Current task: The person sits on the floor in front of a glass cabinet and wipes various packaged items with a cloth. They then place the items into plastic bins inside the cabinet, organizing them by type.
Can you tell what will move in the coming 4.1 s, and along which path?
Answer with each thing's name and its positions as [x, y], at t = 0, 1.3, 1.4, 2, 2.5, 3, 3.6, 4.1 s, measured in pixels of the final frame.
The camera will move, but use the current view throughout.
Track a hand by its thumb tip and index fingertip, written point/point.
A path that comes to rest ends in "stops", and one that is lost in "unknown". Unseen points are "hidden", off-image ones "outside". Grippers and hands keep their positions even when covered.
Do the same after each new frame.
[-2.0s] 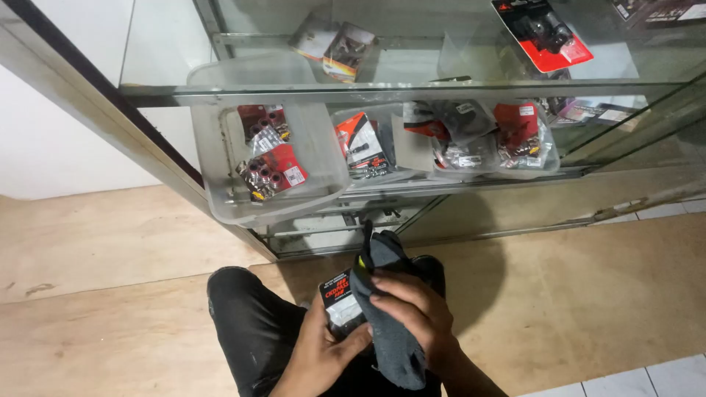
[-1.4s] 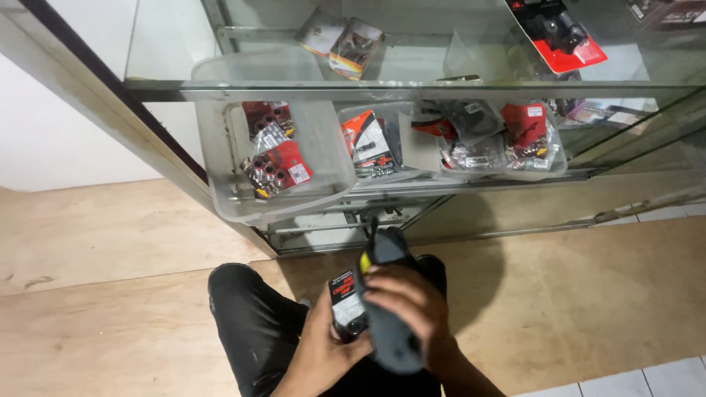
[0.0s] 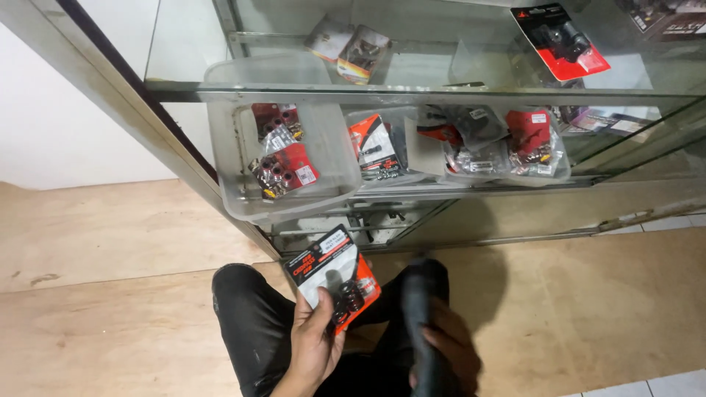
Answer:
gray and yellow cloth: [421, 320] [386, 306] [397, 289] [390, 312] [411, 308] [363, 338] [367, 322] [386, 309]
orange and white pack of black springs: [333, 280] [351, 311] [355, 305] [344, 296] [347, 292] [347, 278] [335, 298] [344, 312]
left hand: [323, 293]/[330, 267] [310, 295]/[372, 289] [304, 293]/[362, 278] [309, 291]/[344, 260] [320, 289]/[334, 259] [331, 301]/[338, 250] [302, 281]/[347, 277] [319, 281]/[367, 282]
right hand: [405, 380]/[426, 329] [372, 340]/[357, 309] [378, 320]/[372, 286] [390, 346]/[368, 303] [390, 311]/[390, 280] [356, 366]/[346, 335] [360, 357]/[345, 347] [369, 345]/[353, 323]

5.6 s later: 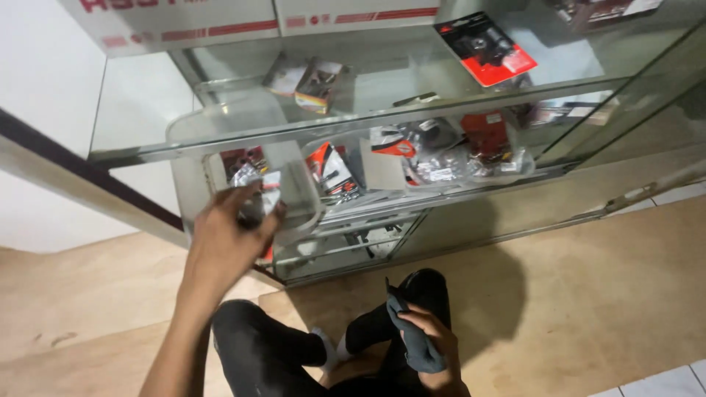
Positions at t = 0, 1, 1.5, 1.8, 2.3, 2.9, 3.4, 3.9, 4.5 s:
gray and yellow cloth: [416, 333] [425, 324] [438, 305] [455, 306] [418, 301] [374, 317] [417, 306] [382, 315] [382, 324]
orange and white pack of black springs: [260, 210] [251, 192] stops
red and black blister pack of metal parts: [485, 49] [483, 40] [454, 146] [396, 263] [366, 338] [343, 316] stops
left hand: [281, 212]/[257, 185] [471, 116]/[482, 43] [454, 187]/[463, 182] [407, 311]/[420, 319] [335, 346]/[353, 344] [337, 348]/[334, 305] [338, 346]/[339, 299] [340, 349]/[340, 300] [342, 348]/[343, 303]
right hand: [401, 335]/[400, 317] [422, 324]/[415, 310] [445, 308]/[454, 298] [427, 309]/[428, 283] [401, 330]/[394, 302] [365, 360]/[365, 368] [407, 300]/[404, 286] [369, 325]/[369, 320] [363, 326]/[362, 320]

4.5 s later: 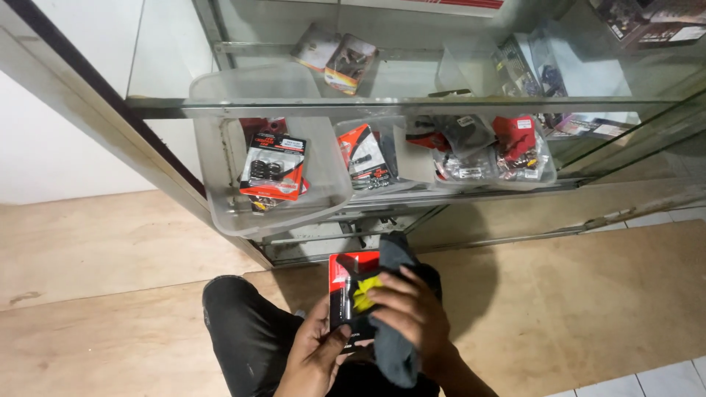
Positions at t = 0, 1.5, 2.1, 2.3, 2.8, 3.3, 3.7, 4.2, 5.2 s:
gray and yellow cloth: [393, 314] [382, 333] [371, 333] [378, 326] [397, 324] [430, 291] [444, 268] [390, 309] [420, 285]
red and black blister pack of metal parts: [355, 300] [344, 282] [335, 286] [337, 282] [323, 280] [366, 328] [369, 329] [346, 320] [353, 313]
left hand: [351, 335]/[354, 290] [338, 321]/[334, 282] [305, 293]/[337, 283] [309, 293]/[341, 282] [303, 308]/[328, 280] [312, 329]/[372, 320] [333, 367]/[373, 286] [314, 309]/[359, 301] [307, 300]/[362, 279]
right hand: [372, 314]/[373, 308] [373, 349]/[368, 319] [363, 351]/[353, 324] [374, 338]/[366, 306] [384, 324]/[382, 298] [412, 313]/[408, 291] [428, 267]/[430, 244] [383, 329]/[367, 299] [415, 308]/[421, 284]

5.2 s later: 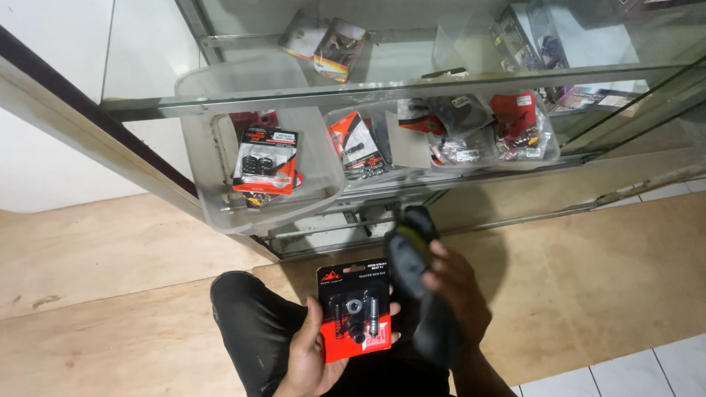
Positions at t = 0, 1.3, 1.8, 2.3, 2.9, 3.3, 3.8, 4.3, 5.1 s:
gray and yellow cloth: [421, 281] [418, 278] [369, 332] [375, 340] [428, 309] [360, 340] [464, 300] [363, 341] [417, 335]
red and black blister pack of metal parts: [354, 310] [348, 302] [331, 289] [326, 280] [321, 287] [319, 285] [320, 289] [316, 291] [338, 299]
left hand: [307, 298]/[363, 275] [300, 290]/[351, 264] [288, 288]/[340, 258] [290, 298]/[319, 246] [276, 306]/[302, 253] [286, 315]/[305, 258] [273, 307]/[301, 253] [273, 318]/[301, 259] [301, 305]/[327, 280]
right hand: [416, 304]/[421, 280] [413, 283]/[419, 265] [355, 357]/[352, 350] [361, 349]/[360, 312] [418, 328]/[423, 303] [355, 359]/[346, 344] [454, 307]/[474, 292] [354, 380]/[341, 362] [382, 333]/[400, 306]

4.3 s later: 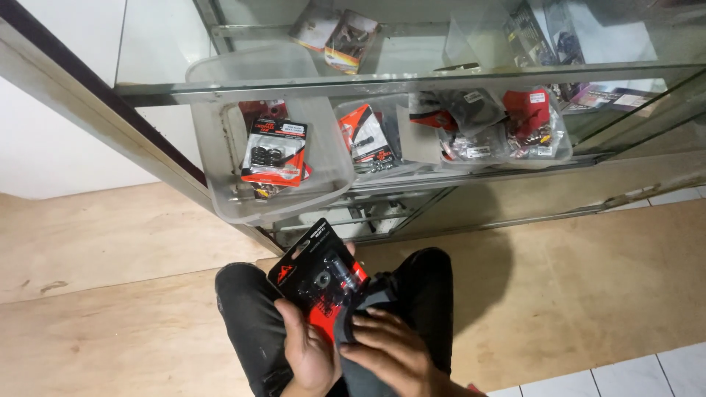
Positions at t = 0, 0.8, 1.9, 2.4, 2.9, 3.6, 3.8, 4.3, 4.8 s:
gray and yellow cloth: [366, 331] [420, 326] [378, 344] [382, 369] [389, 325] [389, 320] [366, 336] [381, 319] [389, 323]
red and black blister pack of metal parts: [321, 278] [342, 289] [342, 331] [337, 375] [361, 361] [349, 330] [344, 318] [335, 333] [337, 318]
left hand: [278, 303]/[306, 247] [306, 293]/[331, 269] [313, 313]/[353, 286] [310, 351]/[345, 304] [335, 338]/[375, 325] [316, 308]/[353, 276] [316, 305]/[353, 278] [325, 312]/[347, 272] [316, 314]/[337, 259]
right hand: [357, 368]/[344, 351] [385, 324]/[404, 297] [360, 356]/[353, 346] [361, 382]/[353, 364] [363, 341]/[371, 308] [370, 330]/[366, 321] [327, 359]/[325, 362] [353, 342]/[347, 335] [384, 359]/[366, 330]

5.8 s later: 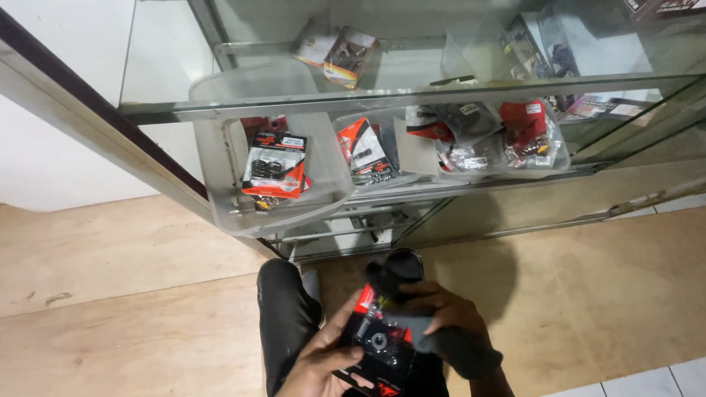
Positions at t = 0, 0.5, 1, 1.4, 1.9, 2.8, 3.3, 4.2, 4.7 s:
gray and yellow cloth: [436, 329] [384, 328] [406, 341] [417, 346] [419, 312] [378, 309] [381, 312] [351, 185] [286, 53]
red and black blister pack of metal parts: [377, 340] [351, 306] [328, 295] [281, 193] [305, 154] stops
left hand: [359, 364]/[372, 296] [362, 342]/[338, 281] [329, 327]/[301, 276] [279, 217]/[240, 166] [291, 179]/[241, 135] [385, 339]/[361, 288] [364, 318]/[366, 283] [308, 172]/[257, 109] [237, 46]/[217, 35]
right hand: [427, 347]/[425, 336] [371, 341]/[370, 334] [408, 362]/[403, 361] [433, 362]/[419, 361] [438, 330]/[443, 303] [393, 300]/[381, 288] [387, 318]/[376, 288] [405, 193]/[412, 148] [314, 46]/[347, 22]

